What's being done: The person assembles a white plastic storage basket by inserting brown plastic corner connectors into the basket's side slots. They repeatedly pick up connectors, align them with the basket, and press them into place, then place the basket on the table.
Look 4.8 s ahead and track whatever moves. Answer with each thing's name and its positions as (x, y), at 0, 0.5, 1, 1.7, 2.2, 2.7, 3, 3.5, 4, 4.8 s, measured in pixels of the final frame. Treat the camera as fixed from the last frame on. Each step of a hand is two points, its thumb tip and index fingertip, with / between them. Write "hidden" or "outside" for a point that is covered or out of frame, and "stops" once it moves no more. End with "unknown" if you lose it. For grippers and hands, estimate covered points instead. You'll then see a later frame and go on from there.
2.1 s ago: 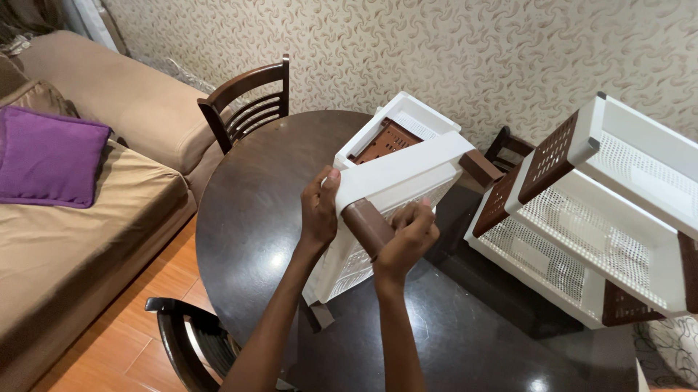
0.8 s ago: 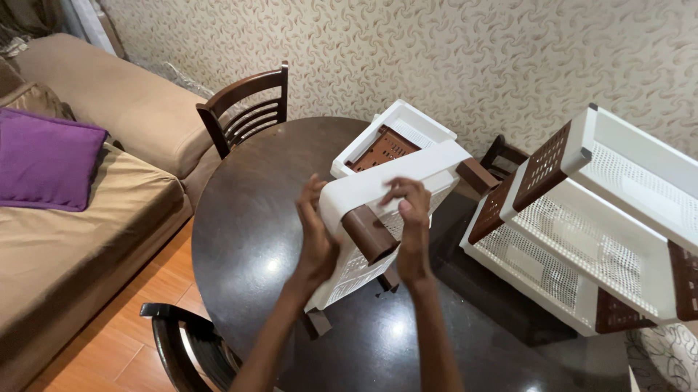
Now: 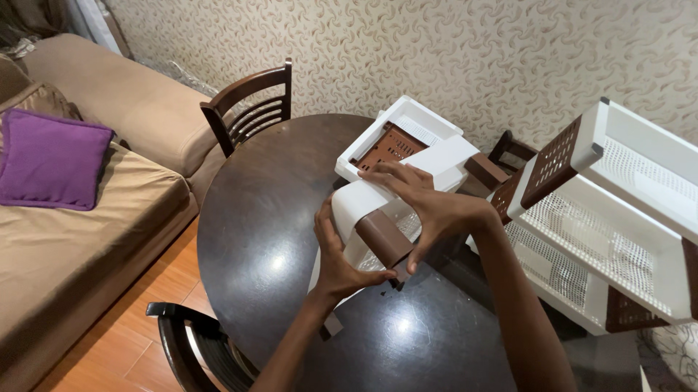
white plastic basket with brown legs: (386, 218) (389, 221) (393, 222) (392, 226) (394, 227) (397, 225) stops
right hand: (417, 278)/(369, 178) (397, 277)/(365, 180) (394, 236)/(362, 175) (366, 206)/(352, 188) (374, 197)/(352, 183) (436, 210)/(406, 217) (426, 217)/(392, 218) (425, 219)/(389, 220) stops

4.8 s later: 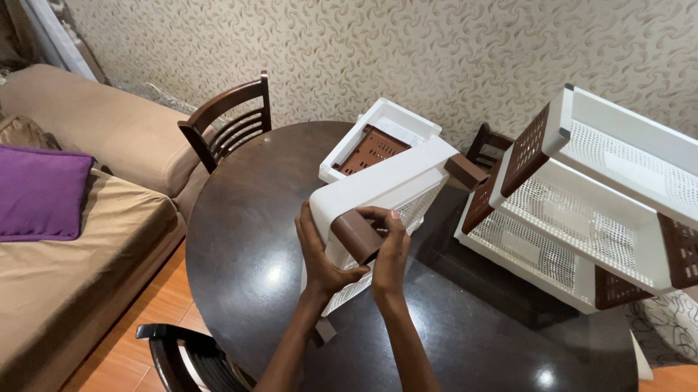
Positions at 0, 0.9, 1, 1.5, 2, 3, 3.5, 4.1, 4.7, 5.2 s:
white plastic basket with brown legs: (374, 220) (372, 222) (373, 222) (374, 222) (373, 222) (373, 221) (373, 221) (378, 221) (392, 225) (393, 225)

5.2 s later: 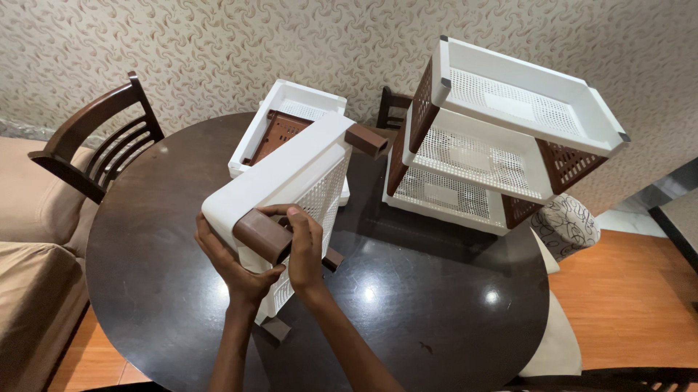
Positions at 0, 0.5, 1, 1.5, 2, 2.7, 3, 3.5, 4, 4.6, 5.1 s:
white plastic basket with brown legs: (291, 212) (291, 215) (290, 215) (327, 227) (305, 245) (308, 260) (307, 272) (299, 282) (288, 290) (298, 294) (296, 295)
left hand: (286, 265)/(201, 215) (287, 265)/(202, 216) (265, 275)/(189, 215) (356, 273)/(322, 242) (390, 289)/(375, 246) (386, 308)/(379, 270) (387, 326)/(382, 289) (368, 337)/(370, 317) (358, 333)/(361, 321) (255, 331)/(251, 330) (254, 333)/(252, 331)
right hand: (295, 211)/(262, 214) (295, 210)/(262, 214) (297, 208)/(262, 214) (430, 234)/(395, 234) (500, 305)/(472, 299) (449, 278)/(430, 278) (417, 283)/(416, 284) (396, 305)/(400, 301) (334, 213)/(339, 215) (288, 185)/(316, 185) (298, 177)/(303, 184)

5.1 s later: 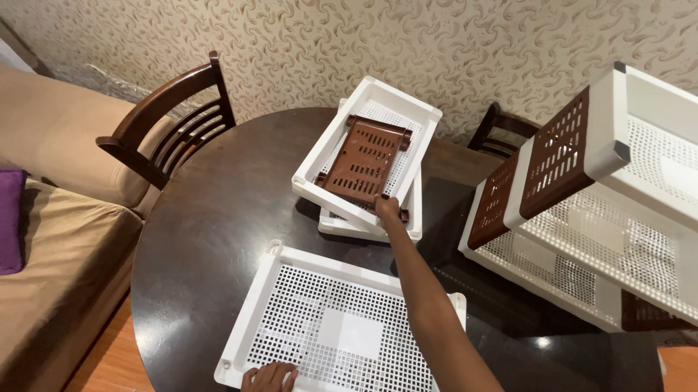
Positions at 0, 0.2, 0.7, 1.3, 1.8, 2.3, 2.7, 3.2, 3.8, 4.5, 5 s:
white plastic basket with brown legs: (347, 331) (347, 330) (345, 329) (361, 347) stops
brown slotted side panel: (365, 162) (369, 158) (413, 162) (506, 328) outside outside outside outside outside outside outside
left hand: (295, 368)/(293, 363) (295, 367)/(293, 362) (291, 364)/(289, 359) (385, 343)/(399, 329) outside/(444, 382) (518, 331)/(507, 296) (542, 345)/(537, 331) (537, 322)/(535, 318) (539, 336)/(532, 323) (528, 323)/(522, 315) (525, 317)/(504, 286)
right hand: (374, 191)/(377, 198) (386, 182)/(384, 186) (429, 213)/(427, 212) (503, 369)/(494, 356) outside outside outside outside outside outside outside

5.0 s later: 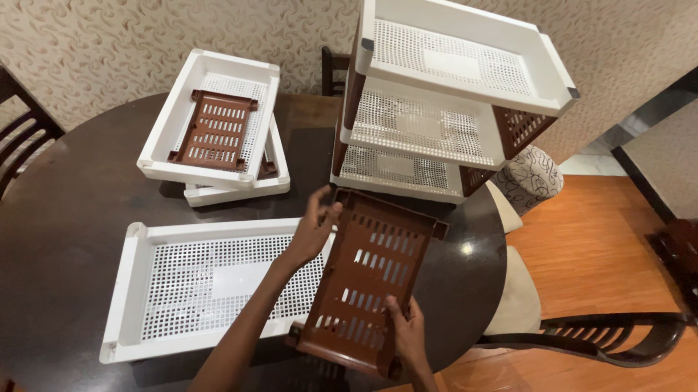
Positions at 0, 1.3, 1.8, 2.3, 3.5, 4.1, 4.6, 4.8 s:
brown slotted side panel: (369, 283) (403, 221) (422, 264) (398, 267) (374, 251) (374, 242) (362, 238) (371, 238)
left hand: (334, 207)/(330, 195) (353, 258)/(362, 260) (347, 313)/(338, 291) (348, 310)/(343, 296) (347, 311)/(349, 290) (347, 312)/(350, 290) (347, 313)/(345, 287) (346, 313)/(345, 287)
right hand: (390, 300)/(386, 297) (387, 281)/(386, 278) (385, 308)/(387, 307) (376, 310)/(370, 310) (369, 304)/(368, 311) (369, 300)/(373, 306) (368, 295)/(371, 298) (370, 297)/(374, 300)

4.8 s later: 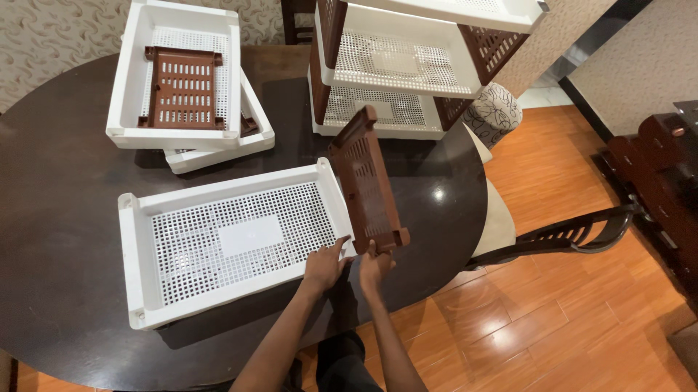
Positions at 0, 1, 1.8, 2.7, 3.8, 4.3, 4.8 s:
white plastic basket with brown legs: (244, 238) (247, 235) (268, 240) (268, 258) stops
left hand: (351, 258)/(346, 234) (353, 253)/(352, 234) (366, 244)/(366, 225) (300, 191)/(293, 171) (292, 190)/(293, 179) (291, 191)/(293, 186) (291, 189)/(292, 193)
right hand: (372, 239)/(375, 242) (374, 233)/(381, 232) (385, 212)/(390, 215) (409, 224)/(424, 211) (322, 150)/(325, 147) (320, 154)/(326, 152) (316, 158)/(322, 157)

